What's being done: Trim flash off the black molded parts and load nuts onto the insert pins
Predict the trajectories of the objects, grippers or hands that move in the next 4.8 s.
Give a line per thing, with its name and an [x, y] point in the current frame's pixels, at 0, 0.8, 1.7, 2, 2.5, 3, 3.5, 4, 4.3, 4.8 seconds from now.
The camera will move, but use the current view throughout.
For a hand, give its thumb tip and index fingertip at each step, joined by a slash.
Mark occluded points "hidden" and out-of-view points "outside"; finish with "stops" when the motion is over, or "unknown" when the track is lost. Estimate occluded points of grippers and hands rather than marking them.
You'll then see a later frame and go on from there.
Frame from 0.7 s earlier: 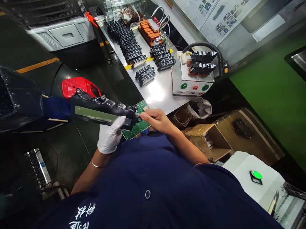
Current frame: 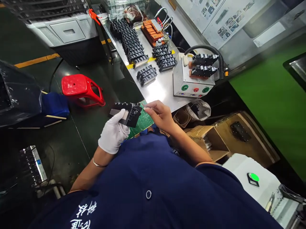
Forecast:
black molded part with metal strip: [126, 114] [116, 112] [136, 116] [134, 115] [137, 118] [136, 125] [138, 138] [138, 137] [139, 136] [138, 134]
thin trimming knife: [143, 107] [144, 110] hidden hidden hidden hidden [146, 123] [147, 126] stops
left hand: [123, 112]/[125, 105] [133, 120]/[130, 112] [138, 118]/[142, 118] [138, 118]/[143, 119] [137, 117]/[144, 115] [134, 114]/[134, 118] [142, 125]/[140, 129] [138, 125]/[139, 128] [139, 123]/[139, 126] [138, 120]/[136, 124]
right hand: [146, 110]/[146, 108] [146, 110]/[150, 118] [150, 134]/[159, 122] [150, 134]/[159, 122] [150, 135]/[150, 122] [143, 124]/[142, 113] [147, 124]/[145, 125] [149, 124]/[159, 131] [150, 126]/[161, 132] [152, 124]/[161, 131]

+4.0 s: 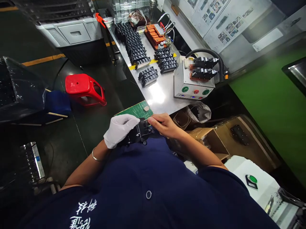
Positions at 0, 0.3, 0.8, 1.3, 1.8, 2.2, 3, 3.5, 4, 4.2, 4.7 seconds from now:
thin trimming knife: [146, 121] [148, 122] [148, 121] [148, 119] [153, 126] hidden hidden [148, 113] [147, 114] [145, 117] [146, 118]
left hand: [138, 120]/[138, 123] [139, 118]/[138, 122] [138, 115]/[136, 119] [138, 114]/[136, 118] [139, 117]/[138, 122] [140, 117]/[139, 122] [138, 111]/[137, 116] unknown
right hand: [148, 119]/[158, 127] [149, 121]/[159, 128] [151, 119]/[159, 126] [149, 118]/[157, 126] [155, 124]/[158, 133] [148, 136]/[161, 131] [148, 127]/[156, 124] [152, 114]/[154, 121] [149, 115]/[150, 121] [147, 117]/[150, 125] [147, 119]/[155, 127]

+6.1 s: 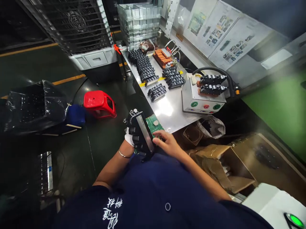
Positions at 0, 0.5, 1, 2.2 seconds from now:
black molded part with metal strip: [141, 135] [165, 122] [159, 76] [164, 78]
right hand: [154, 138]/[157, 140] [165, 126]/[172, 132] unknown

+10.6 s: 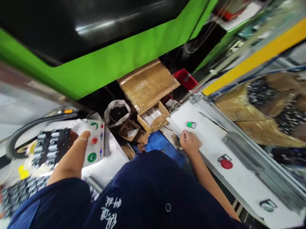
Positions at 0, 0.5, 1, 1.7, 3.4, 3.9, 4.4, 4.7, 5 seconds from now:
flat metal strip: hidden [247, 149] [246, 149] outside outside outside outside stops
right hand: [183, 132]/[182, 133] [188, 140]/[184, 139] [260, 167]/[254, 158] outside outside outside outside [251, 108]/[245, 97] [250, 107]/[243, 101]

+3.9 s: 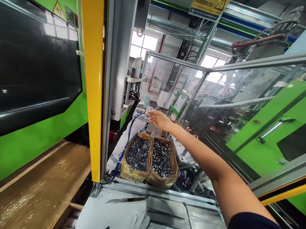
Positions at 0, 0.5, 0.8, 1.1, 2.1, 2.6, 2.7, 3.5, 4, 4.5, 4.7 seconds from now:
handful of metal nuts: hidden hidden hidden [136, 158] [156, 175] [173, 183] [174, 184] [175, 186] [175, 187] [173, 186] [171, 186]
single metal nut: hidden hidden hidden hidden hidden hidden hidden hidden [177, 184] [197, 146] [198, 147]
right hand: [147, 122]/[144, 115] [143, 137]/[138, 132] [140, 164]/[134, 156] [140, 164]/[135, 159] [161, 179]/[156, 180] [177, 184]/[169, 184] [178, 182]/[171, 185] [180, 184]/[177, 188] [180, 190]/[172, 187] [200, 148]/[197, 148] [199, 149]/[197, 149]

